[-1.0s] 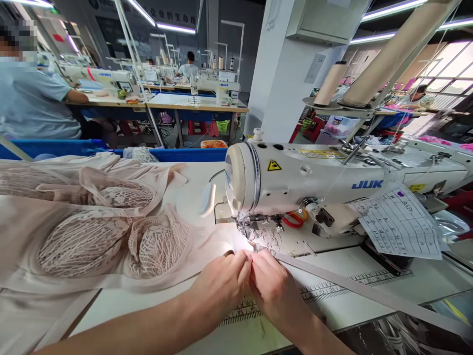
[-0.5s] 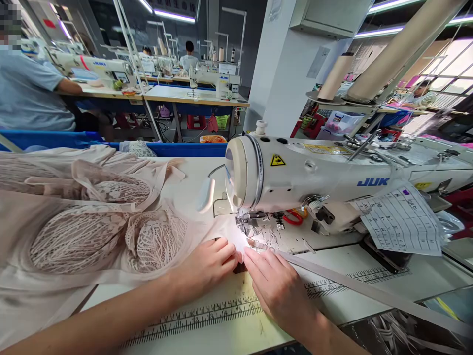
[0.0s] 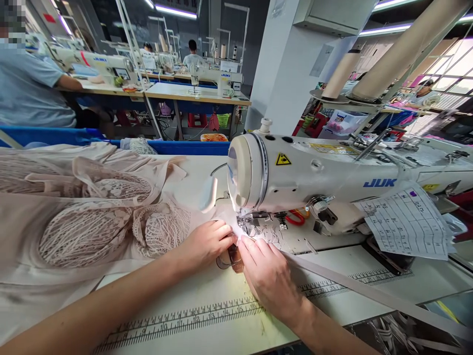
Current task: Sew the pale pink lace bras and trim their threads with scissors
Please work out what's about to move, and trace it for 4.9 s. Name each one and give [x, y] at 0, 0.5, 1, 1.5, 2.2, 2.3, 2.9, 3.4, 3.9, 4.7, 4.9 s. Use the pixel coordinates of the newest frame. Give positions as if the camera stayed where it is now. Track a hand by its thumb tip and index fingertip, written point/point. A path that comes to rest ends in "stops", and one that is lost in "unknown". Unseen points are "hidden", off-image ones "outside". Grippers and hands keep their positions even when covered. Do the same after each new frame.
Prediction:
pale pink lace bra: [169, 231] [167, 225] [168, 221] [161, 215] [157, 306] [176, 279] [175, 242] [157, 239] [160, 258] [165, 248] [165, 247]
left hand: [232, 243]/[235, 242] [226, 239]/[234, 238] [223, 231]/[230, 234] [185, 244]/[195, 232] [187, 196]/[184, 201] [170, 181]/[166, 193] unknown
right hand: [249, 256]/[239, 243] [252, 259]/[236, 245] [250, 259]/[236, 244] [254, 271]/[238, 260] [199, 336]/[195, 277] [216, 309]/[208, 288] [242, 259]/[237, 262] [230, 291]/[225, 292] [263, 274]/[250, 277] [269, 270]/[249, 266] [267, 268]/[247, 265]

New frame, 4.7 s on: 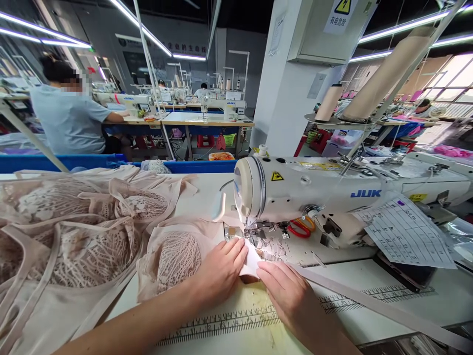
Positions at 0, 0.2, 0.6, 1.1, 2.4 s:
pale pink lace bra: [180, 256] [179, 256] [181, 254] [179, 254] [176, 240]
left hand: [237, 269]/[249, 251] [236, 268]/[248, 248] [236, 264]/[248, 245] [230, 266]/[247, 244] [241, 246]/[242, 246]
right hand: [274, 279]/[256, 275] [272, 276]/[254, 274] [271, 275]/[253, 272] [269, 273]/[253, 273] [259, 263]/[248, 255]

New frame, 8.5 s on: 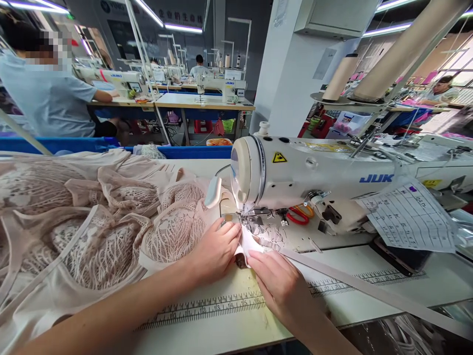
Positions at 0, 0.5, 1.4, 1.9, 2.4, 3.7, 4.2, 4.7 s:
pale pink lace bra: [174, 235] [173, 231] [177, 222] [175, 220] [176, 218] [173, 248] [185, 238] [190, 241]
left hand: [237, 249]/[243, 239] [235, 244]/[240, 233] [235, 239]/[239, 240] [231, 235]/[239, 234] [230, 232]/[237, 232] [171, 172]/[171, 182] [231, 214]/[233, 215] [230, 207]/[236, 208]
right hand: [261, 267]/[245, 261] [254, 257]/[244, 263] [253, 252]/[243, 242] [254, 253]/[240, 242] [254, 254]/[241, 243] [215, 291]/[205, 280] [249, 252]/[243, 261] [252, 252]/[249, 258]

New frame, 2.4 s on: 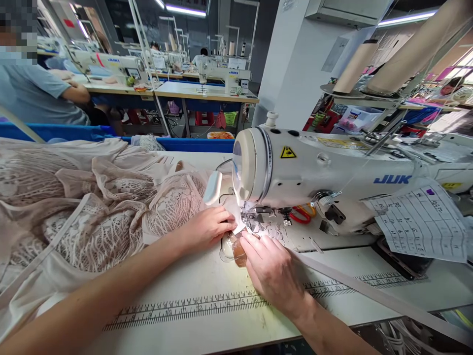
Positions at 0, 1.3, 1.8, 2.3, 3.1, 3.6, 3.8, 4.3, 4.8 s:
pale pink lace bra: [174, 213] [169, 246] [183, 234] [188, 238] [163, 229] [163, 227] [166, 241] stops
left hand: [229, 229]/[237, 229] [169, 165]/[169, 175] [231, 211]/[233, 212] [230, 204]/[237, 205] [227, 274]/[234, 248] [232, 281]/[235, 256] [236, 267]/[240, 246] [234, 253]/[245, 236] [234, 252]/[246, 232]
right hand: [253, 253]/[241, 241] [212, 294]/[202, 280] [249, 252]/[242, 260] [252, 251]/[248, 257] [238, 282]/[226, 279] [263, 269]/[250, 276] [271, 267]/[254, 269] [268, 263]/[249, 262] [270, 261]/[250, 258]

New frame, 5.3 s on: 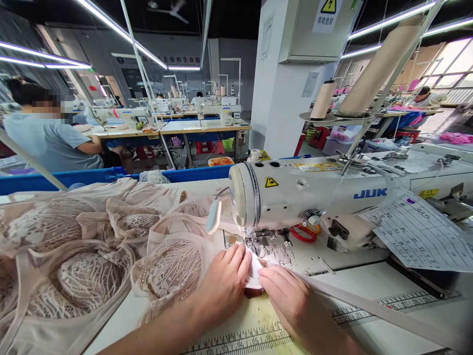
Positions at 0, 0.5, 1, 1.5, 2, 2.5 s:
pale pink lace bra: [174, 269] [172, 267] [173, 267] [171, 264] [169, 260] [172, 259]
left hand: [241, 277]/[250, 254] [241, 274]/[251, 255] [241, 275]/[250, 254] [242, 271]/[250, 258] [242, 262]/[243, 264] [243, 257]/[243, 257]
right hand: [277, 284]/[257, 284] [277, 284]/[256, 281] [276, 285]/[256, 281] [267, 276]/[253, 273] [263, 272]/[251, 264] [262, 275]/[248, 268]

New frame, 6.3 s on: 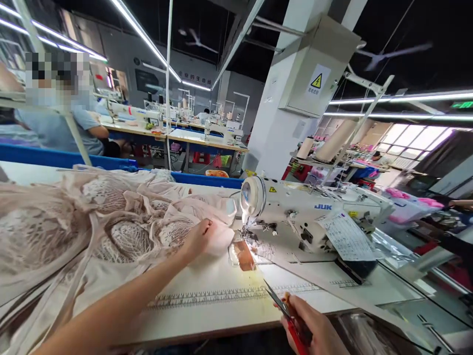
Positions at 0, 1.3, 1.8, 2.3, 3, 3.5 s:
pale pink lace bra: hidden hidden [129, 326] outside outside outside
pale pink lace bra: [185, 232] [205, 229] stops
red and yellow handled scissors: hidden [239, 296] [196, 299] hidden outside outside

